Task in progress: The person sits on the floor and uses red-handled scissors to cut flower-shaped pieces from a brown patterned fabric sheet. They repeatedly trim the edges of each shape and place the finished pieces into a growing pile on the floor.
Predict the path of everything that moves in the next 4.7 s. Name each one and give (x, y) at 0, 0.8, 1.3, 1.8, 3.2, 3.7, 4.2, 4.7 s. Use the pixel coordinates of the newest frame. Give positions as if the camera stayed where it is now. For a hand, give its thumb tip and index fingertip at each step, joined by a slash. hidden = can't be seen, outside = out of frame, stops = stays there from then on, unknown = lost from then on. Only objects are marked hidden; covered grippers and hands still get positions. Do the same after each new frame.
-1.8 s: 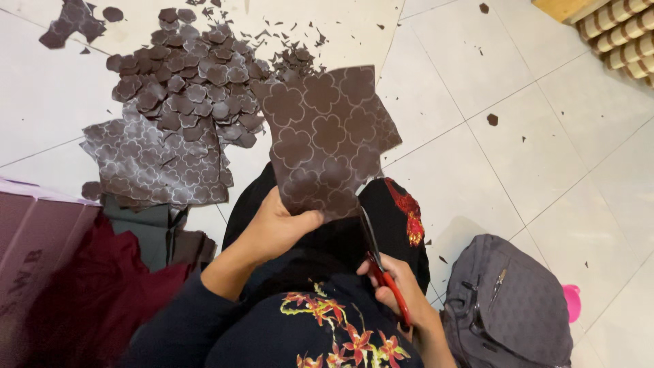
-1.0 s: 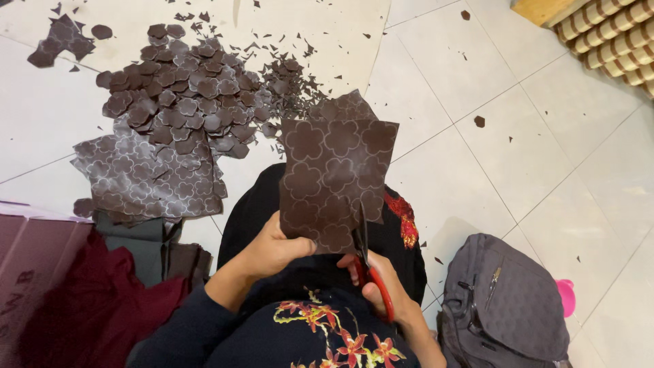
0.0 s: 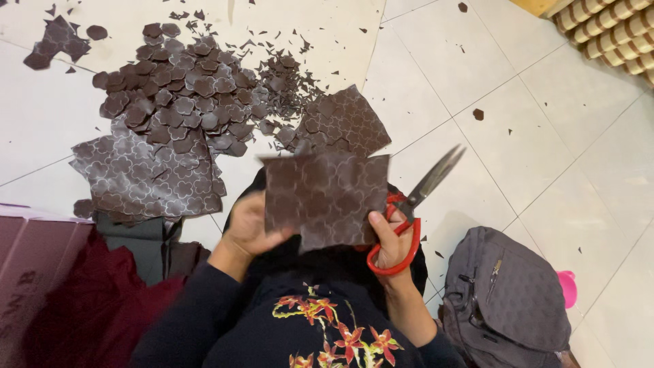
red-handled scissors: (409, 208) (394, 196) (372, 190) (376, 186) (325, 178) stops
brown flower-patterned fabric sheet: (326, 199) (331, 187) (324, 185) (329, 172) (279, 118) (288, 124) (283, 127) (283, 130)
left hand: (273, 206)/(306, 184) (331, 242)/(329, 222) unknown
right hand: (375, 216)/(368, 204) (361, 206)/(363, 192) (345, 193)/(352, 187) (349, 182)/(360, 183) (309, 176)/(311, 185) (314, 173)/(312, 188) (322, 168)/(309, 189) (324, 173)/(313, 193)

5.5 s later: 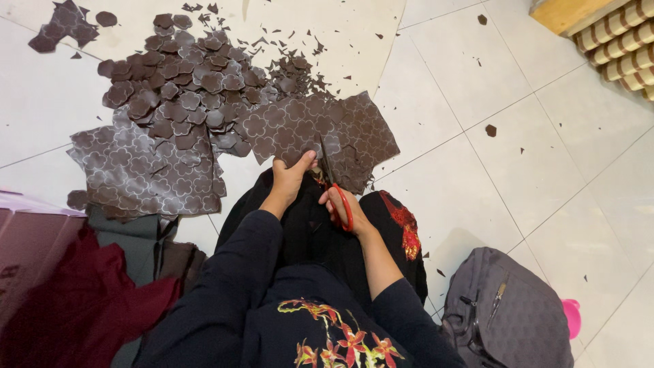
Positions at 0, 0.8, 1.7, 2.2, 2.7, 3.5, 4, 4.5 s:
left hand: (315, 144)/(307, 142) (315, 143)/(312, 142) (314, 143)/(312, 143) (313, 143)/(307, 140) (319, 151)/(316, 144) (322, 155)/(320, 154) stops
right hand: (324, 177)/(316, 197) (325, 175)/(323, 200) (325, 175)/(325, 201) (328, 175)/(321, 200) (337, 172)/(317, 198) (342, 166)/(319, 198) stops

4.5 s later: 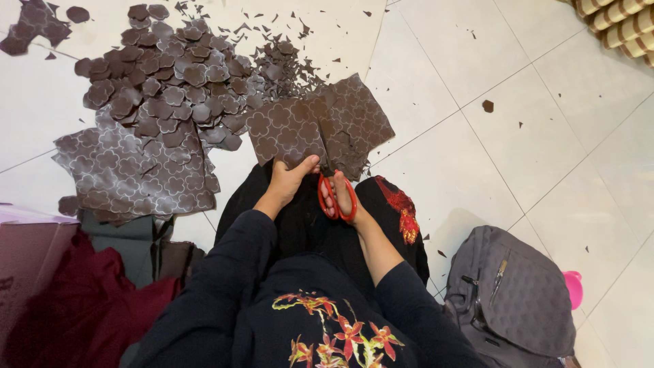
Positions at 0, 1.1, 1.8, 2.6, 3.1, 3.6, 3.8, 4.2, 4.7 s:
left hand: (319, 152)/(316, 146) (318, 154)/(314, 145) (317, 157)/(315, 152) (317, 159)/(315, 154) (317, 159)/(313, 151) (321, 163)/(318, 155) (321, 163)/(319, 156) (322, 167)/(320, 162) (321, 167)/(319, 162)

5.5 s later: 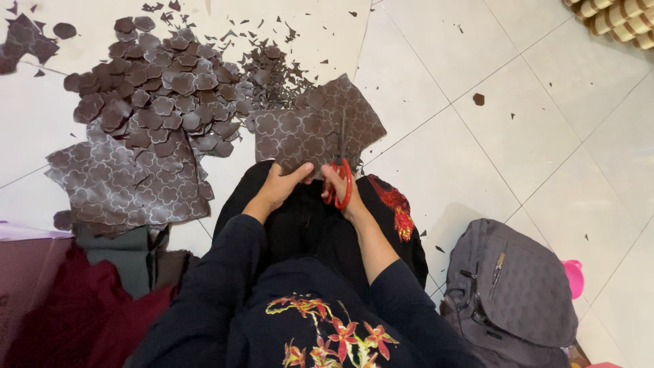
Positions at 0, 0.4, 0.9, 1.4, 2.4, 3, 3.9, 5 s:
red-handled scissors: (341, 159) (343, 159) (321, 175) (328, 176) stops
brown flower-patterned fabric sheet: (294, 139) (305, 138) (263, 122) (296, 112) (298, 111) (295, 109) (296, 115) (299, 127)
left hand: (317, 161)/(315, 158) (311, 154)/(312, 158) (283, 123)/(284, 120) (313, 128)/(312, 117) (316, 136)/(311, 118) (314, 135)/(311, 120) (312, 137)/(308, 121) (311, 140)/(307, 130)
right hand: (321, 156)/(314, 166) (316, 163)/(323, 168) (310, 171)/(303, 178) (326, 180)/(309, 184) (337, 188)/(320, 196) (338, 187)/(324, 196) (336, 183)/(323, 197) (346, 182)/(315, 199)

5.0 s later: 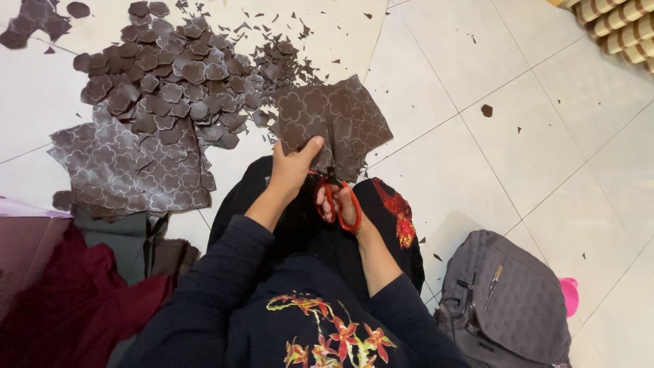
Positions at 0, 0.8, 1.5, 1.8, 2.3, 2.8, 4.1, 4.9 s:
brown flower-patterned fabric sheet: (306, 125) (309, 132) (311, 136) (310, 138) (312, 141) (316, 146) stops
left hand: (317, 139)/(314, 128) (323, 146)/(318, 140) (325, 152)/(321, 146) (324, 153)/(320, 146) (326, 157)/(323, 153) (328, 162)/(328, 162) (329, 170)/(329, 172) (324, 170)/(323, 166)
right hand: (349, 183)/(317, 198) (357, 177)/(318, 197) (356, 176)/(319, 196) (354, 175)/(319, 196) (354, 172)/(324, 196) (356, 172)/(323, 194) (360, 174)/(327, 197) (357, 171)/(331, 200)

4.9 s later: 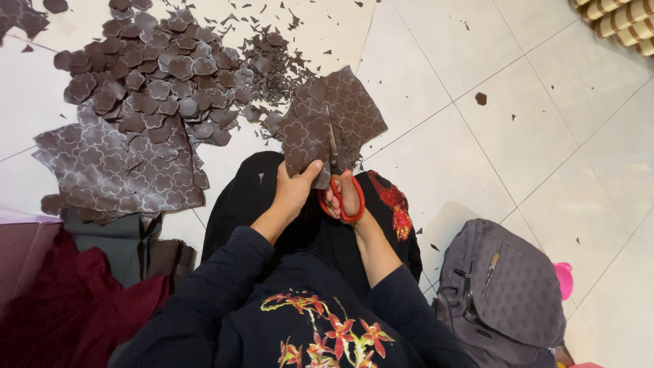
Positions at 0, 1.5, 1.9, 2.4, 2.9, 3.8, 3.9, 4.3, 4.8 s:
red-handled scissors: (335, 167) (316, 171) (321, 172) (321, 170) (319, 169) (318, 169) (318, 169) (323, 169) (318, 171)
brown flower-patterned fabric sheet: (307, 141) (243, 92) (288, 104) (303, 115) (301, 116) (300, 123) (299, 124) (298, 124) (293, 127)
left hand: (319, 162)/(317, 158) (256, 106)/(251, 103) (295, 121)/(293, 116) (308, 138)/(306, 128) (307, 137)/(305, 130) (311, 144)/(309, 136) (311, 145)/(309, 138) (311, 142)/(308, 140) (306, 136)/(298, 134)
right hand: (352, 162)/(327, 192) (307, 178)/(297, 176) (324, 180)/(297, 177) (326, 179)/(298, 182) (331, 179)/(311, 191) (331, 176)/(306, 192) (331, 175)/(310, 193) (328, 176)/(318, 195) (329, 178)/(309, 195)

